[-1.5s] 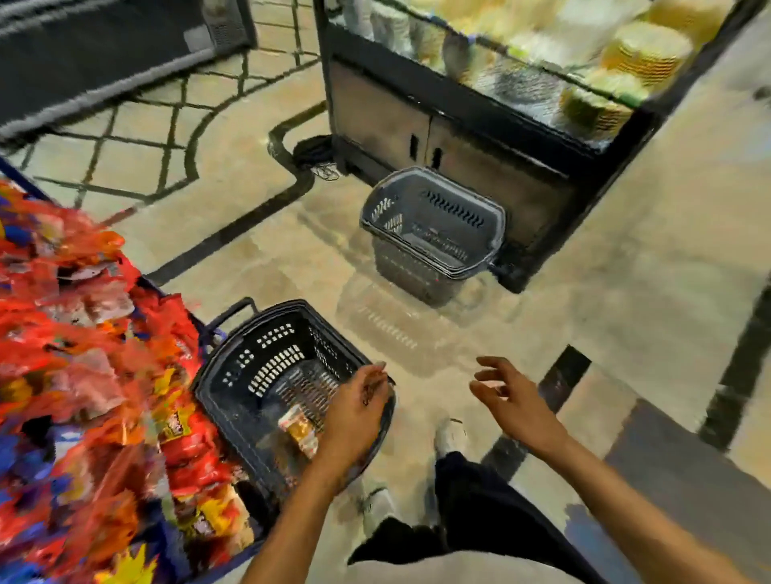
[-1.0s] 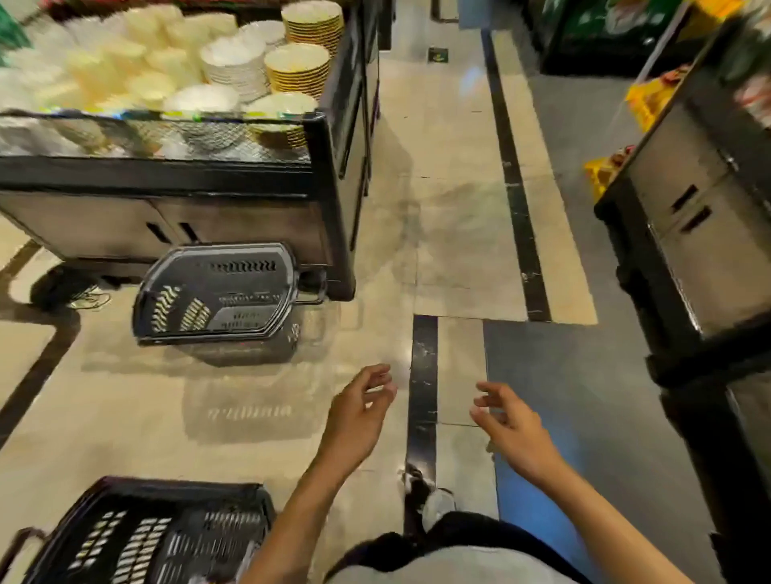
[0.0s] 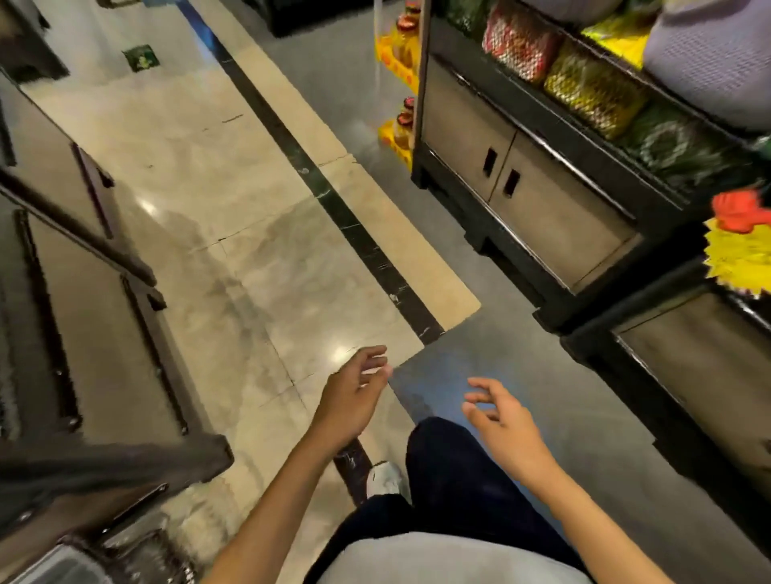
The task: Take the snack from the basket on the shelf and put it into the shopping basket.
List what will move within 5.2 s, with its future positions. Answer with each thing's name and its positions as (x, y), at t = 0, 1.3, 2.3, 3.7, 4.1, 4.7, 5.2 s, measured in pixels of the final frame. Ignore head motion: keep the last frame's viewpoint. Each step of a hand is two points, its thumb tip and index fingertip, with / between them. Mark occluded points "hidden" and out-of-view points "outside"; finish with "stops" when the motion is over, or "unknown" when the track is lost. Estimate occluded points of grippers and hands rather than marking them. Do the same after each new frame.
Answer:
left hand: (391, 357)/(393, 340) outside outside outside outside outside outside
right hand: (464, 396)/(464, 374) outside unknown

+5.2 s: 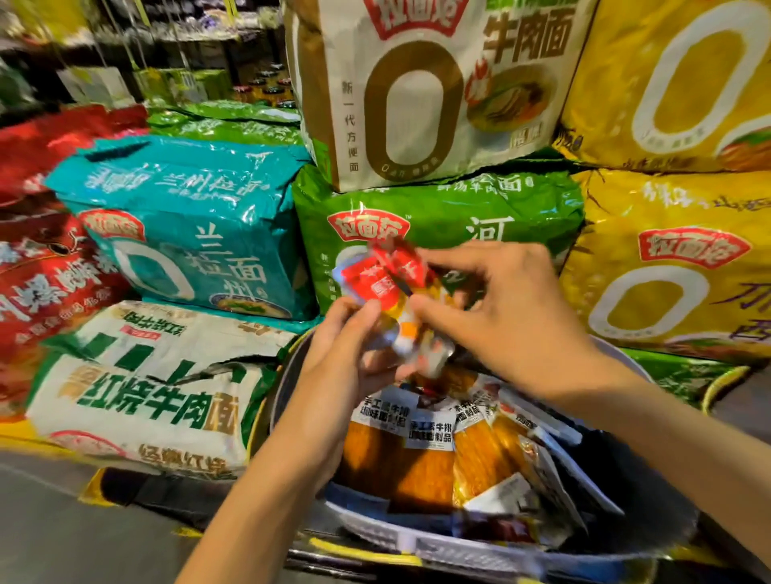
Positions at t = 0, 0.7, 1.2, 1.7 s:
stack of red and white tofu snack packets: (388, 301) (355, 332) (357, 339) (359, 345)
left hand: (378, 305)/(398, 303) (319, 304)/(351, 304) unknown
right hand: (401, 306)/(403, 256) (446, 419)/(453, 409) unknown

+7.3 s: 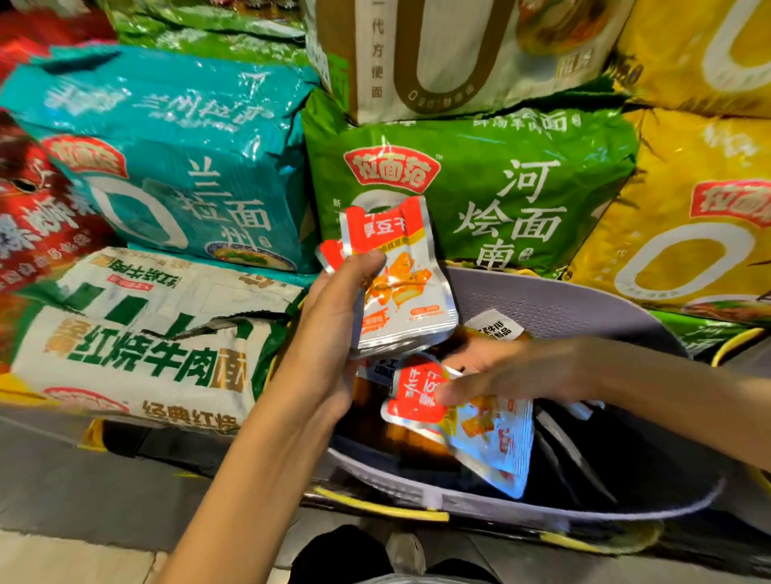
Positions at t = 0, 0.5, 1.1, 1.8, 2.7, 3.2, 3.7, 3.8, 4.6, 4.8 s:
stack of red and white tofu snack packets: (398, 279) (427, 299) outside hidden hidden hidden hidden hidden hidden hidden
stack of red and white tofu snack packets: (467, 424) (597, 391) hidden hidden hidden hidden hidden hidden hidden hidden
left hand: (388, 257)/(405, 259) (430, 263)/(456, 290) outside unknown
right hand: (441, 394)/(435, 407) (608, 348)/(584, 361) unknown

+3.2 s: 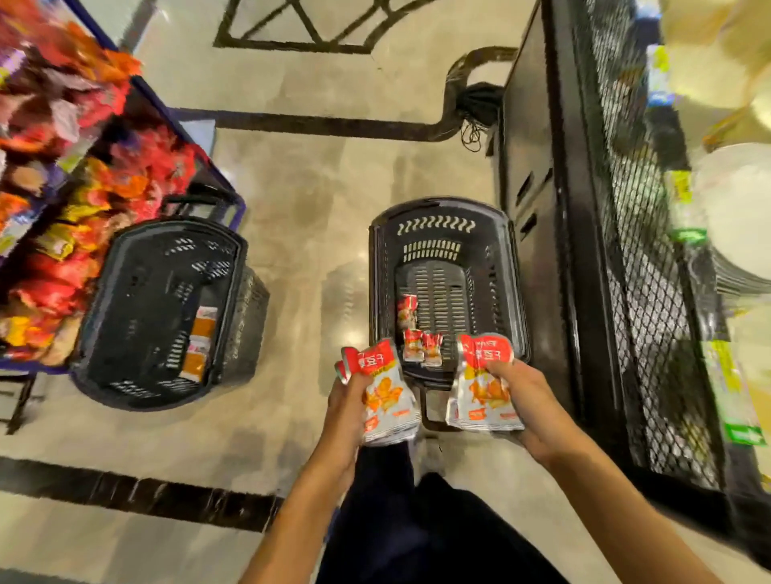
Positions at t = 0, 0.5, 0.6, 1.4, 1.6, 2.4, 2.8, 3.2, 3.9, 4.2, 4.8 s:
stack of red and white tofu snack packets: (383, 393) (422, 290) (425, 290) (432, 312) (431, 313) (426, 314) (432, 312) (432, 312) (432, 312) (432, 312) hidden
stack of red and white tofu snack packets: (485, 384) (463, 289) (456, 302) (449, 338) (447, 342) (447, 342) (447, 342) (447, 342) (447, 342) (447, 342) hidden
left hand: (371, 376)/(385, 372) (417, 277)/(415, 280) (422, 278)/(418, 282) (422, 306)/(419, 316) (428, 314)/(424, 313) (410, 321)/(404, 310) (420, 308)/(416, 302) (418, 314)/(413, 304) (434, 454)/(448, 434) outside outside
right hand: (480, 362)/(474, 366) (459, 295)/(461, 293) (455, 308)/(456, 305) (452, 339)/(460, 342) (444, 321)/(447, 320) (429, 316)/(438, 314) (441, 316)/(448, 311) (468, 327)/(475, 320) (482, 564)/(502, 549) outside outside

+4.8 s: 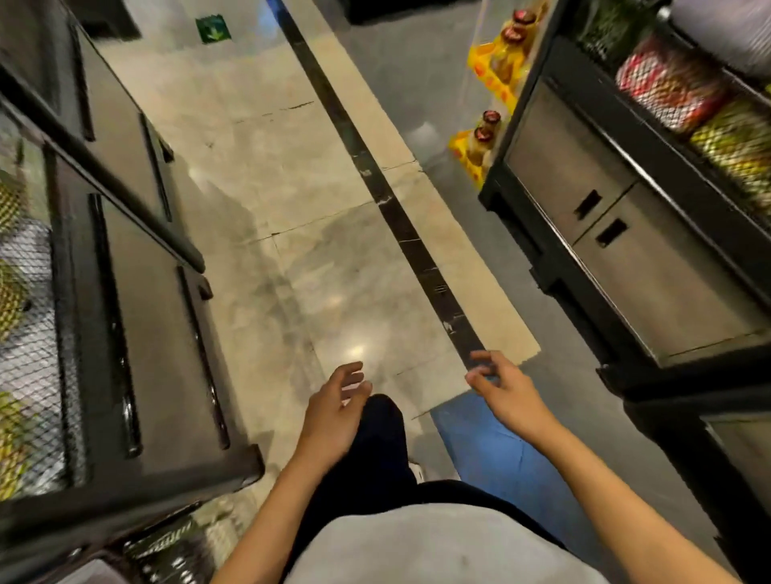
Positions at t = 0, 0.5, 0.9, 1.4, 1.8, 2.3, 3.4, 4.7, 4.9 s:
left hand: (367, 379)/(367, 362) (433, 185)/(435, 182) (525, 121)/(528, 122) outside outside outside outside outside outside
right hand: (466, 373)/(467, 355) (502, 221)/(505, 213) (565, 175)/(568, 169) outside outside outside outside outside outside

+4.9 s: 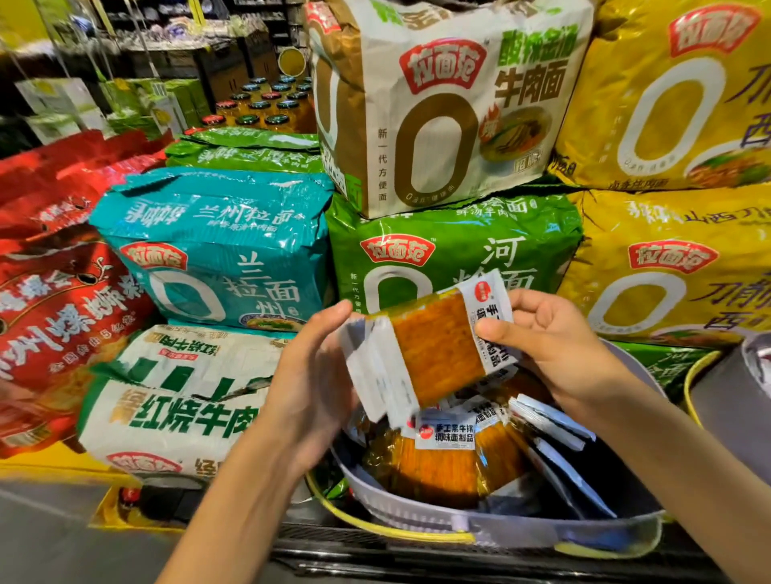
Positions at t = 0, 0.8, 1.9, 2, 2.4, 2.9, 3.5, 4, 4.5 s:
stack of orange snack packets with white ends: (431, 347) (337, 353) (353, 358) (326, 353) (292, 345) (294, 333) (284, 344) (273, 345) (289, 341)
red and white tofu snack packet: hidden (423, 383) (423, 383) (423, 383) (416, 391) (409, 400) (422, 463) stops
red and white tofu snack packet: hidden hidden hidden hidden (360, 410) (360, 410) (359, 414) (435, 338) (444, 442)
left hand: (374, 325)/(404, 328) (336, 351)/(340, 325) (363, 386)/(350, 320) (337, 382)/(321, 323) (304, 366)/(296, 324) (306, 353)/(295, 319) (297, 360)/(283, 322) (285, 365)/(272, 324) (315, 368)/(290, 320)
right hand: (478, 330)/(477, 301) (451, 444)/(454, 405) (396, 274)/(414, 278) (410, 293)/(418, 300) (396, 381)/(391, 367) (443, 408)/(437, 411) (390, 421)/(368, 394) (446, 341)/(463, 336) (451, 432)/(459, 421)

